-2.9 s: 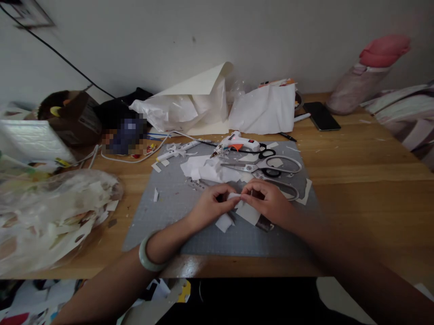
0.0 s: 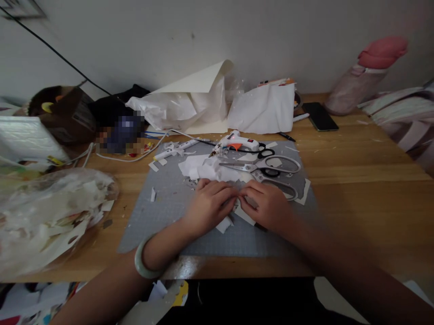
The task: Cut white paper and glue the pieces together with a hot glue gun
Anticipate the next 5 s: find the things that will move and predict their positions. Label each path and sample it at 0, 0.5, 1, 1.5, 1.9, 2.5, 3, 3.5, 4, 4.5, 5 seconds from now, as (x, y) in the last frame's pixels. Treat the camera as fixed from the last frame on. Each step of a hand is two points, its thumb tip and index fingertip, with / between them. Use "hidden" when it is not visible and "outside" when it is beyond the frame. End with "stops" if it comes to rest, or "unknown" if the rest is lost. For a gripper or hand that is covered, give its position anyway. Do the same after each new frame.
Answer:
small folded white paper piece: (237, 198) (235, 199) (235, 203) (234, 198) (235, 200) (235, 204) (235, 198) (236, 199) (228, 193) stops
large ragged white paper sheet: (201, 167) (201, 167) (201, 167) (201, 167) (201, 167) (201, 167) (201, 167) (201, 167) (207, 161) (216, 166) (215, 174)
left hand: (233, 198)/(236, 198) (233, 193)/(232, 199) (237, 194)/(234, 198) (234, 189)/(230, 196) (234, 190)/(230, 197) (236, 193)/(232, 200) (233, 188)/(229, 198) (210, 173)/(206, 162) (199, 163)/(199, 167) (207, 172)/(209, 173) (208, 172)/(208, 175)
right hand: (240, 197)/(240, 201) (240, 196)/(239, 195) (239, 197)/(238, 202) (242, 193)/(239, 194) (240, 195)/(238, 194) (238, 195)/(239, 204) (240, 194)/(240, 200) (243, 194)/(245, 199) (242, 190)/(240, 191) (232, 164)/(230, 165) (250, 142)/(246, 143)

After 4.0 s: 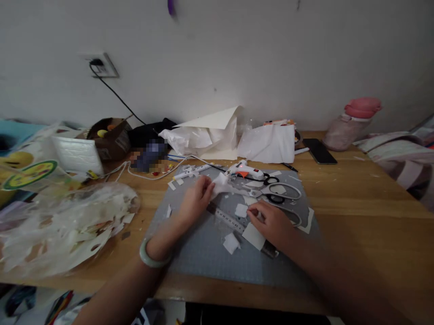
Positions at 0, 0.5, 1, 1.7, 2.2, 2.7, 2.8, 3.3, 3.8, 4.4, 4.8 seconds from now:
large ragged white paper sheet: (220, 184) (228, 189) (226, 196) (208, 190) (237, 209) (225, 211) (225, 209) (201, 284) (230, 227) (226, 234) (227, 240)
left hand: (214, 185)/(213, 189) (220, 194)/(221, 195) (220, 194)/(219, 197) (190, 170)/(195, 176) (232, 166)/(232, 174) (237, 178)/(229, 193) (237, 179)/(230, 195) (210, 160)/(208, 177) (226, 186)/(230, 184) (249, 197)/(240, 210) (247, 192)/(241, 219)
right hand: (250, 213)/(247, 215) (242, 189)/(239, 189) (257, 171)/(253, 172) (254, 174)/(255, 174) (241, 193)/(248, 203) (228, 203)/(231, 211) (227, 206)/(229, 213) (188, 275)/(201, 274) (241, 198)/(241, 207) (245, 199)/(247, 208) (247, 205)/(246, 216)

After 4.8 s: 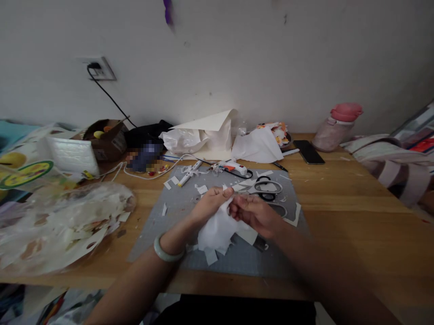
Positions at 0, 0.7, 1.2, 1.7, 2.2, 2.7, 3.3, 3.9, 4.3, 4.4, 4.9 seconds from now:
large ragged white paper sheet: (218, 230) (222, 230) (224, 232) (222, 223) (220, 216) (218, 218) (226, 217) (222, 225) (223, 220) (224, 219) (225, 223)
left hand: (237, 187)/(232, 213) (237, 189)/(234, 210) (231, 183)/(236, 204) unknown
right hand: (236, 199)/(236, 210) (237, 200)/(236, 207) (239, 202)/(238, 210) (249, 189)/(248, 198) (238, 191)/(237, 197) (237, 195)/(238, 199) (240, 191)/(240, 195) (235, 198)/(235, 204) (243, 192)/(245, 199) (240, 192)/(239, 200) (236, 197)/(238, 203)

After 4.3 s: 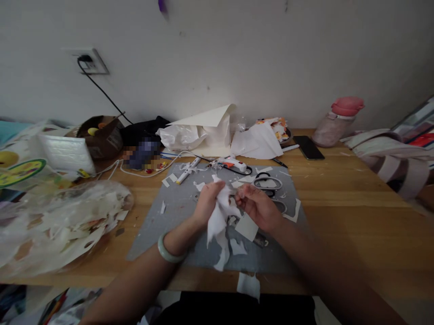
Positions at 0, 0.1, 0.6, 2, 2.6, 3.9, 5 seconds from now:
left hand: (229, 181)/(226, 195) (232, 183)/(228, 197) (235, 188)/(233, 201) (228, 190)/(232, 201) (229, 191)/(230, 203) (237, 194)/(236, 209) (230, 190)/(232, 198)
right hand: (243, 189)/(244, 196) (239, 189)/(239, 197) (235, 194)/(237, 200) (243, 192)/(243, 201) (240, 195)/(241, 205) (236, 198)/(237, 204) (236, 193)/(237, 200)

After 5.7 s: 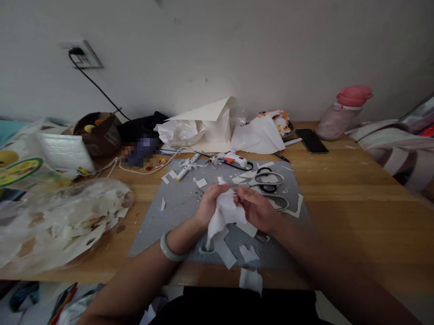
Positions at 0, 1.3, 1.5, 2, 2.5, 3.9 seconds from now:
large ragged white paper sheet: (225, 215) (180, 217) (173, 210) stops
left hand: (229, 186)/(234, 196) (203, 194)/(196, 196) (217, 209)/(221, 209) (233, 206)/(229, 198) (228, 190)/(222, 195) (232, 206)/(228, 197)
right hand: (239, 191)/(240, 197) (245, 181)/(247, 186) (239, 186)/(240, 188) (243, 187)/(239, 188) (240, 189)/(242, 191) (241, 193)/(235, 193)

